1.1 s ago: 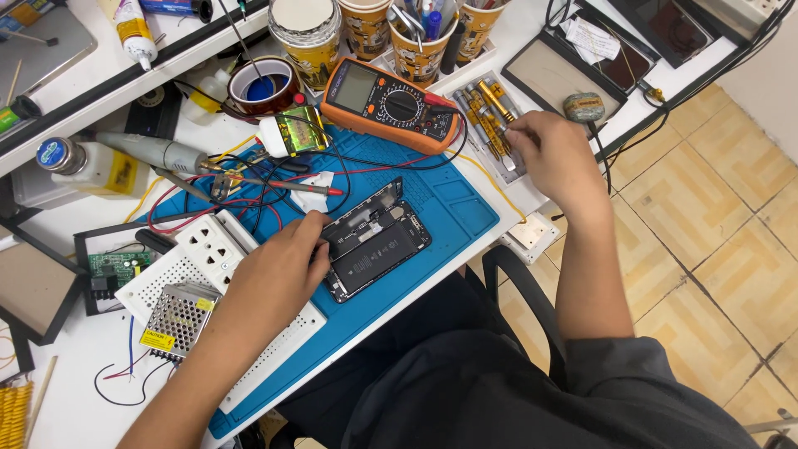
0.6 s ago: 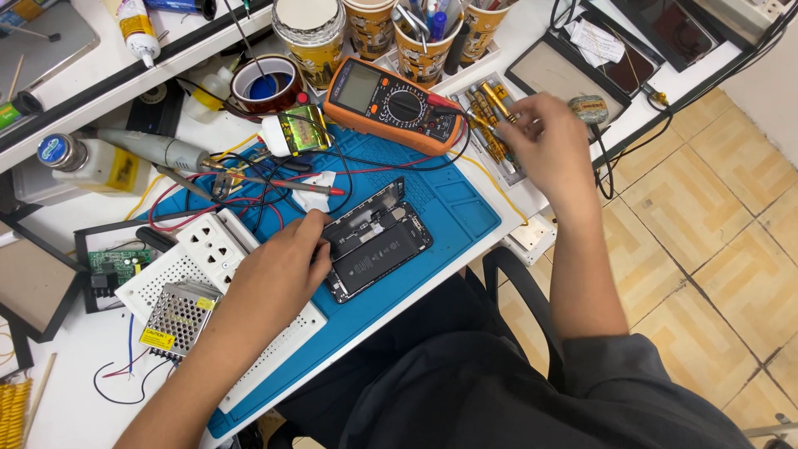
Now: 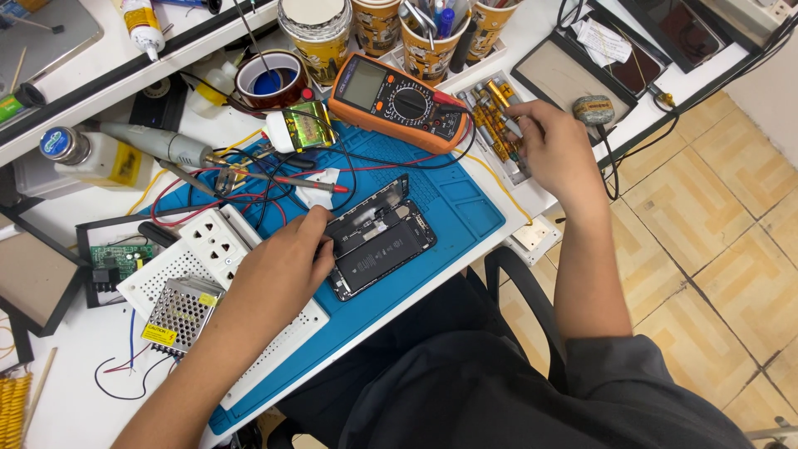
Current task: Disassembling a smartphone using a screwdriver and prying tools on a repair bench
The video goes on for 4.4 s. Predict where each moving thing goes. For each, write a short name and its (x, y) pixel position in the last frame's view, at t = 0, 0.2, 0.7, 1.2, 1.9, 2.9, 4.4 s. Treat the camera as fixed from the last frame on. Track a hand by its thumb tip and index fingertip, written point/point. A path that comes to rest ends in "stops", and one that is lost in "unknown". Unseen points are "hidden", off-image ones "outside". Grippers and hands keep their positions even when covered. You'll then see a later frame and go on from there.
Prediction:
opened black smartphone: (378, 237) (377, 237) (380, 237) (376, 237) (371, 238) (363, 244) (362, 244)
gold and grey precision screwdriver: (505, 106) (505, 106) (511, 111) (501, 106) (507, 117) (479, 130) (479, 130)
right hand: (521, 122)/(504, 113) (522, 118)/(503, 108) (529, 126)/(520, 116) (496, 127)/(510, 116) (510, 130)/(512, 121) (378, 229)/(373, 232) (380, 225)/(373, 228)

